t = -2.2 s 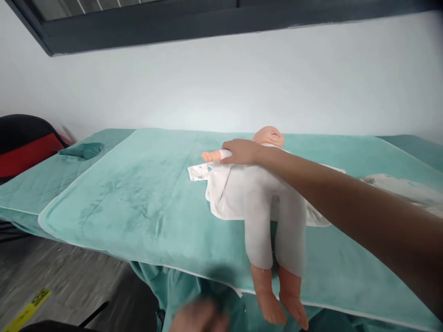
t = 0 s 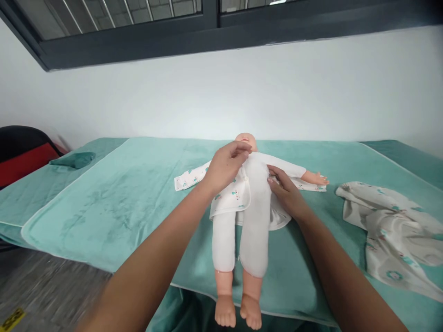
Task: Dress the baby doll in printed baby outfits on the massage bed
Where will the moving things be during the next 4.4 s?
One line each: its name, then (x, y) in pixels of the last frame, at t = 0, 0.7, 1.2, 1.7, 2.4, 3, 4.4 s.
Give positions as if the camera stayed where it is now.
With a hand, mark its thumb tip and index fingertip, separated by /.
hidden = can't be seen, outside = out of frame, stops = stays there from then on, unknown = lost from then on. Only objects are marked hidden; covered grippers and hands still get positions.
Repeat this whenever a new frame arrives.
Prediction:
baby doll: (249, 183) (242, 185) (229, 181) (225, 182) (236, 184) (237, 185) (242, 177)
printed baby shirt: (237, 189) (265, 197) (261, 188) (267, 188) (271, 186) (243, 178) (240, 171)
left hand: (250, 154)/(256, 151) (288, 169)/(282, 162) (274, 159)/(270, 151) (259, 164)/(255, 155) (278, 166)/(274, 157) (241, 151)/(247, 153) (225, 171)/(226, 165)
right hand: (268, 179)/(266, 166) (262, 187)/(264, 173) (302, 172)/(303, 172) (330, 169)/(320, 162) (315, 167)/(310, 167) unknown

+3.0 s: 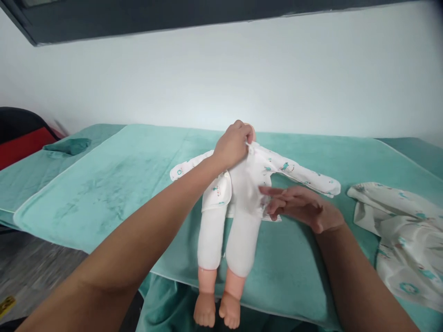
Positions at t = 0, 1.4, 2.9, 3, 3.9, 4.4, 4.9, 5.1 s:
baby doll: (239, 180) (245, 172) (246, 173) (246, 173) (246, 181) (258, 204) stops
printed baby shirt: (246, 172) (239, 166) (255, 169) stops
printed baby pants: (405, 235) (405, 235) (405, 235) outside (345, 245) (369, 251) (338, 251) (310, 249)
left hand: (245, 143)/(251, 145) (226, 164)/(227, 157) (195, 179)/(198, 167) (208, 191)/(211, 184) (232, 211)/(219, 193) (256, 272)/(243, 233) (267, 284)/(255, 241) (294, 292)/(273, 220)

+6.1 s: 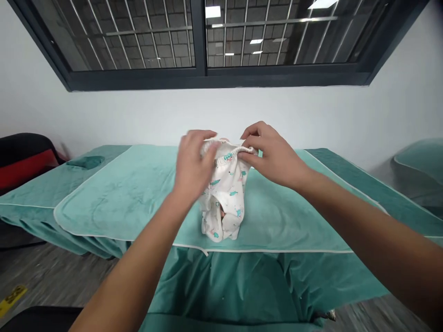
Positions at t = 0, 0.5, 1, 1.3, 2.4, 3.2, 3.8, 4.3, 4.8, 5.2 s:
printed baby pants: (224, 187) (234, 203) (234, 192) (226, 204) (220, 229) (225, 207) (226, 204) (224, 203) (217, 195) (218, 193)
left hand: (219, 145)/(220, 141) (228, 160)/(228, 171) (230, 179)/(227, 184) (219, 167)/(225, 169) (223, 206)/(223, 209) (232, 181)/(232, 179) (227, 185)/(230, 175) (227, 178)/(226, 175) (215, 165)/(214, 165) (216, 168)/(216, 171)
right hand: (242, 152)/(243, 156) (243, 182)/(235, 186) (244, 157)/(232, 166) (232, 192)/(222, 189) (229, 218)/(223, 214) (240, 191)/(235, 188) (241, 186)/(241, 184) (245, 184)/(244, 179) (217, 173)/(222, 175) (222, 170)/(220, 171)

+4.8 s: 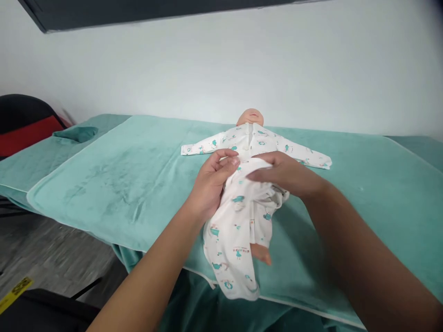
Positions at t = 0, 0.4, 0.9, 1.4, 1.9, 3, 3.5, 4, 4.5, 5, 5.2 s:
printed baby pants: (240, 221) (243, 213) (244, 218) (244, 218) (252, 245) (238, 229) (229, 219) (234, 218) stops
left hand: (245, 162)/(241, 160) (243, 166)/(241, 170) (244, 185)/(243, 188) (239, 170)/(240, 173) (235, 234)/(232, 232) (217, 184)/(217, 187) (218, 178)/(215, 175) (232, 172)/(230, 162) (211, 152)/(211, 155) (219, 173)/(218, 172) (221, 179)/(220, 180)
right hand: (246, 178)/(253, 180) (257, 173)/(250, 172) (245, 176)/(235, 178) (252, 185)/(235, 180) (238, 209)/(231, 208) (249, 188)/(243, 185) (231, 197)/(235, 184) (260, 159)/(260, 164) (265, 162)/(259, 152) (322, 149)/(320, 149) (255, 179)/(263, 184)

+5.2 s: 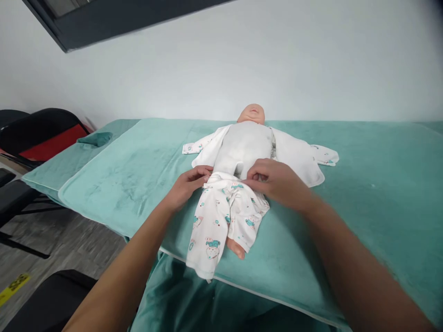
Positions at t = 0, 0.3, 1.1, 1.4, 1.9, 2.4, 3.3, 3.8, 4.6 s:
printed baby pants: (224, 215) (223, 221) (222, 217) (227, 209) (229, 206) (230, 208) (232, 208) (230, 201) (237, 191)
left hand: (212, 179)/(212, 179) (215, 195)/(215, 183) (212, 192)/(214, 183) (216, 179)/(217, 178) (215, 161)/(214, 165) (213, 178)/(213, 173) (213, 159)/(214, 154) (217, 149)/(218, 143) (226, 132)/(221, 136)
right hand: (244, 179)/(252, 184) (249, 205)/(257, 199) (258, 179)/(258, 179) (262, 155)/(263, 153) (262, 154)/(269, 168) (262, 173)/(263, 170) (270, 168)/(269, 154) (268, 155)/(268, 150) (259, 130)/(264, 138)

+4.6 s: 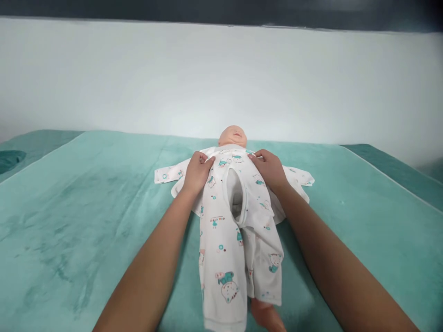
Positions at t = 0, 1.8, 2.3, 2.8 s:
left hand: (214, 158)/(209, 162) (213, 160)/(219, 152) (210, 156)/(215, 154) (214, 183)/(218, 179)
right hand: (249, 155)/(253, 163) (253, 156)/(249, 154) (256, 157)/(249, 155) (258, 176)/(255, 180)

